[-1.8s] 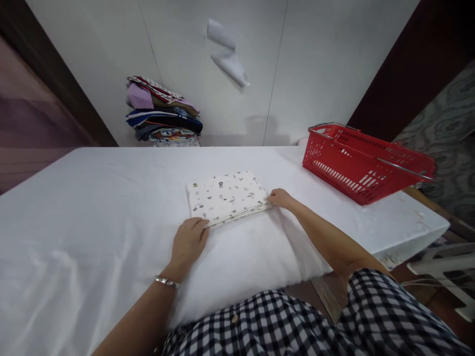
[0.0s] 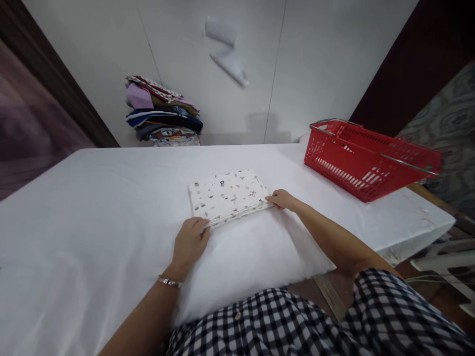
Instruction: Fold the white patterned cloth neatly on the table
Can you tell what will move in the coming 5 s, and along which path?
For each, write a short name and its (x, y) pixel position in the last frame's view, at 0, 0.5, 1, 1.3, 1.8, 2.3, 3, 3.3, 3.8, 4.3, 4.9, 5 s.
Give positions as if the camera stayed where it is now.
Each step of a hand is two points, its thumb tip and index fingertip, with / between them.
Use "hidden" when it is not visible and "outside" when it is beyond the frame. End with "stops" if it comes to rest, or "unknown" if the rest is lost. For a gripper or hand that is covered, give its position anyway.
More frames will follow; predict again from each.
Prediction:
left hand: (207, 228)/(209, 223) (207, 228)/(209, 224) (207, 228)/(209, 226) (198, 218)/(197, 216) (201, 215)/(195, 206) (211, 202)/(207, 195) (221, 191)/(211, 186) (217, 187)/(206, 182) (203, 198)/(196, 194) (207, 197)/(199, 195) (196, 195)/(187, 194) (194, 198)/(186, 195)
right hand: (265, 199)/(274, 203) (265, 200)/(272, 203) (266, 201)/(272, 204) (262, 193)/(268, 197) (261, 194)/(264, 190) (257, 187)/(257, 180) (241, 185)/(244, 176) (239, 181)/(241, 173) (258, 182)/(260, 175) (260, 187)/(264, 181) (258, 191)/(259, 182) (258, 194)/(256, 186)

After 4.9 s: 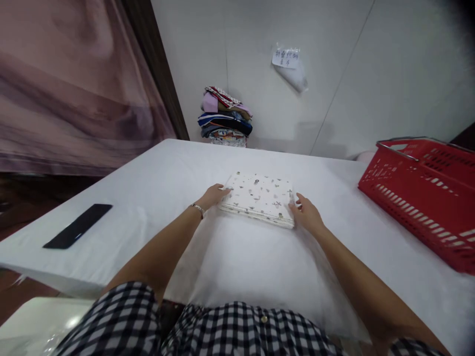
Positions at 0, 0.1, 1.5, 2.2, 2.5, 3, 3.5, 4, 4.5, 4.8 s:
folded white patterned cloth: (259, 198) (258, 198) (255, 196) (254, 194) (254, 196) (256, 201) (269, 208) (273, 217) (276, 213) (276, 214)
left hand: (230, 191)/(224, 188) (228, 193)/(223, 189) (226, 208)/(229, 209) (239, 212)/(238, 216) (238, 213)/(237, 216) (242, 216)/(237, 216) (236, 213)/(242, 206) (237, 205)/(240, 200) (237, 190)/(242, 186) (237, 189)/(241, 187)
right hand: (290, 204)/(294, 194) (289, 207)/(289, 198) (276, 222)/(271, 222) (258, 215)/(254, 217) (245, 229)/(240, 211) (258, 182)/(262, 175) (283, 192)/(292, 197) (283, 204)/(284, 197) (255, 234)/(252, 214) (253, 241)/(250, 218)

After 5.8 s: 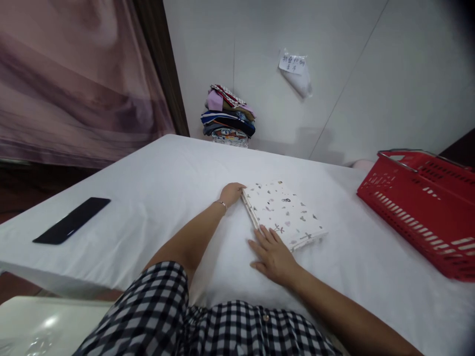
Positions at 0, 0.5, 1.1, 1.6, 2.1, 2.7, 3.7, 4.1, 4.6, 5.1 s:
left hand: (240, 190)/(246, 188) (242, 192)/(250, 189) (251, 204)/(251, 207) (248, 204)/(249, 207) (253, 211)/(260, 215) (253, 212)/(257, 216) (252, 213)/(245, 204) (252, 211)/(242, 198) (248, 209)/(239, 195) (254, 205)/(241, 196)
right hand: (254, 264)/(249, 239) (253, 264)/(249, 243) (254, 263)/(250, 245) (258, 263)/(251, 248) (268, 234)/(268, 235) (267, 232)/(267, 236) (304, 211)/(304, 205) (301, 213)/(304, 209) (298, 219)/(306, 212) (290, 223)/(292, 208)

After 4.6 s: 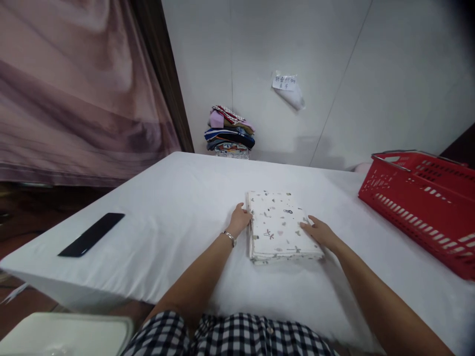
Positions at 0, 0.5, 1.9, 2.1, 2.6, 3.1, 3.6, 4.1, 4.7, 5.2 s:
left hand: (252, 217)/(243, 204) (257, 213)/(245, 204) (252, 208)/(251, 210) (252, 208)/(251, 211) (251, 208)/(251, 212) (250, 209)/(250, 212) (252, 208)/(248, 207) (257, 219)/(248, 212) (255, 226)/(251, 225) (254, 256)/(252, 257)
right hand: (301, 224)/(309, 217) (293, 228)/(294, 214) (253, 199)/(254, 203) (254, 199)/(254, 204) (253, 198)/(250, 200) (253, 201)/(248, 196) (301, 215)/(306, 209) (299, 219)/(301, 217) (292, 244)/(287, 242) (264, 255)/(261, 254)

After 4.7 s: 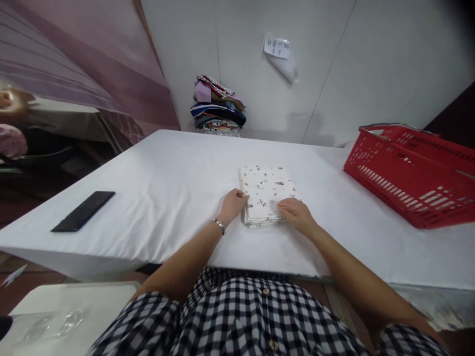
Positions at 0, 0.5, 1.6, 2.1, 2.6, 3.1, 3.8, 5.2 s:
left hand: (247, 197)/(243, 196) (247, 220)/(245, 222) (250, 223)/(248, 223) (250, 220)/(249, 226) (245, 219)/(247, 221) (249, 220)/(246, 225) (247, 221)/(246, 224) (251, 216)/(247, 219)
right hand: (281, 208)/(276, 208) (256, 219)/(253, 219) (256, 217)/(254, 222) (257, 217)/(255, 222) (253, 219)/(252, 218) (255, 217)/(253, 215) (253, 219)/(251, 217) (277, 222)/(272, 212)

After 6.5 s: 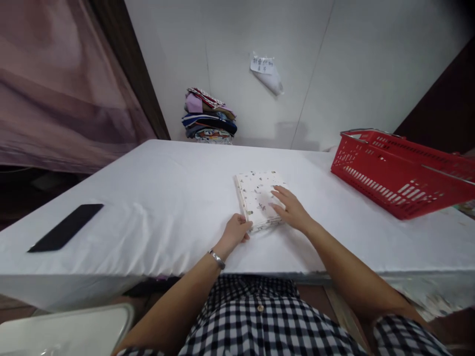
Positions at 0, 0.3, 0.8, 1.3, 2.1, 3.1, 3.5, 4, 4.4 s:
left hand: (253, 223)/(246, 221) (253, 219)/(245, 220) (249, 207)/(247, 209) (243, 190)/(240, 191) (245, 192)/(234, 188) (251, 196)/(239, 188) stops
right hand: (275, 206)/(270, 194) (259, 215)/(256, 204) (250, 206)/(247, 196) (246, 211)/(240, 200) (281, 188)/(282, 192) (282, 185)/(284, 188) (282, 187)/(284, 189) (283, 185)/(285, 184) (257, 191)/(254, 184)

